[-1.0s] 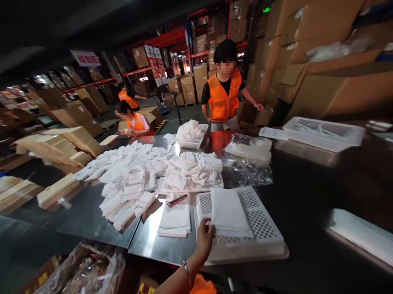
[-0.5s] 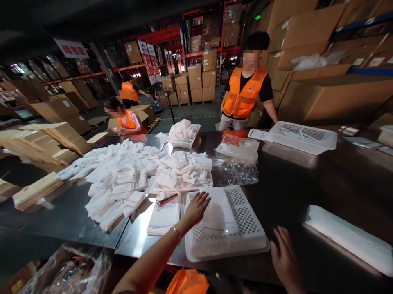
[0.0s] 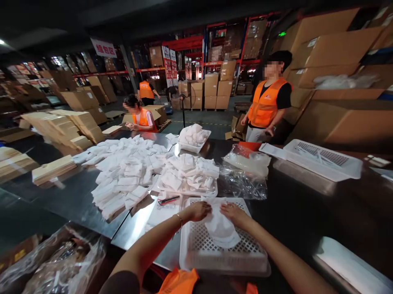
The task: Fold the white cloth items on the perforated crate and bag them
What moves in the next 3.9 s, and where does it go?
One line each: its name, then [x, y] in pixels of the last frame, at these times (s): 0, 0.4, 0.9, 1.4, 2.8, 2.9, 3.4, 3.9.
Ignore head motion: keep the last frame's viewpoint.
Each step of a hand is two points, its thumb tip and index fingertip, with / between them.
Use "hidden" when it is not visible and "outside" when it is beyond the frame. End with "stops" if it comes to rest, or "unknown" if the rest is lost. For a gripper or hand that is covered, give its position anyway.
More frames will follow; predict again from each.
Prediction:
white cloth pouch: [220, 222] [220, 225] [220, 223] [216, 210] [216, 212] [216, 211] [216, 212] [218, 209]
left hand: [206, 215]/[212, 216] [209, 231]/[217, 224] [209, 236]/[214, 237] [203, 209]/[203, 220] [201, 204]/[202, 209] [199, 204]/[200, 206] [211, 215]/[216, 206] [210, 209]/[207, 200]
right hand: [228, 214]/[219, 213] [234, 224]/[219, 222] [233, 234]/[223, 232] [231, 216]/[227, 220] [228, 211]/[230, 220] [229, 211]/[232, 214] [219, 214]/[213, 205] [221, 209]/[226, 202]

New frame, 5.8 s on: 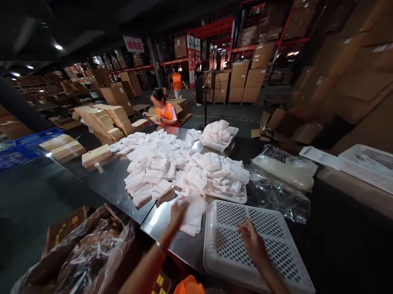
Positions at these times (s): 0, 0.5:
left hand: [187, 200]/[185, 200] [223, 209]/[224, 205]
right hand: [241, 227]/[240, 217] [301, 205]/[293, 205]

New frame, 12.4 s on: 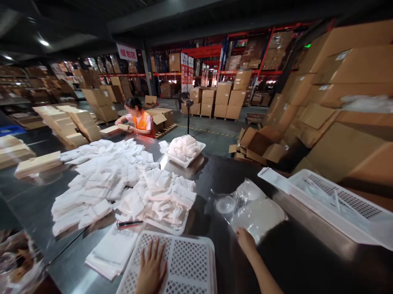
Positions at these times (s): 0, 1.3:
clear plastic bag of round lids: [252, 212] [280, 266]
round translucent plastic lid: [225, 205] outside
left hand: [159, 260]/[163, 244] [246, 291]/[247, 289]
right hand: [238, 234]/[236, 237] [263, 281]/[257, 272]

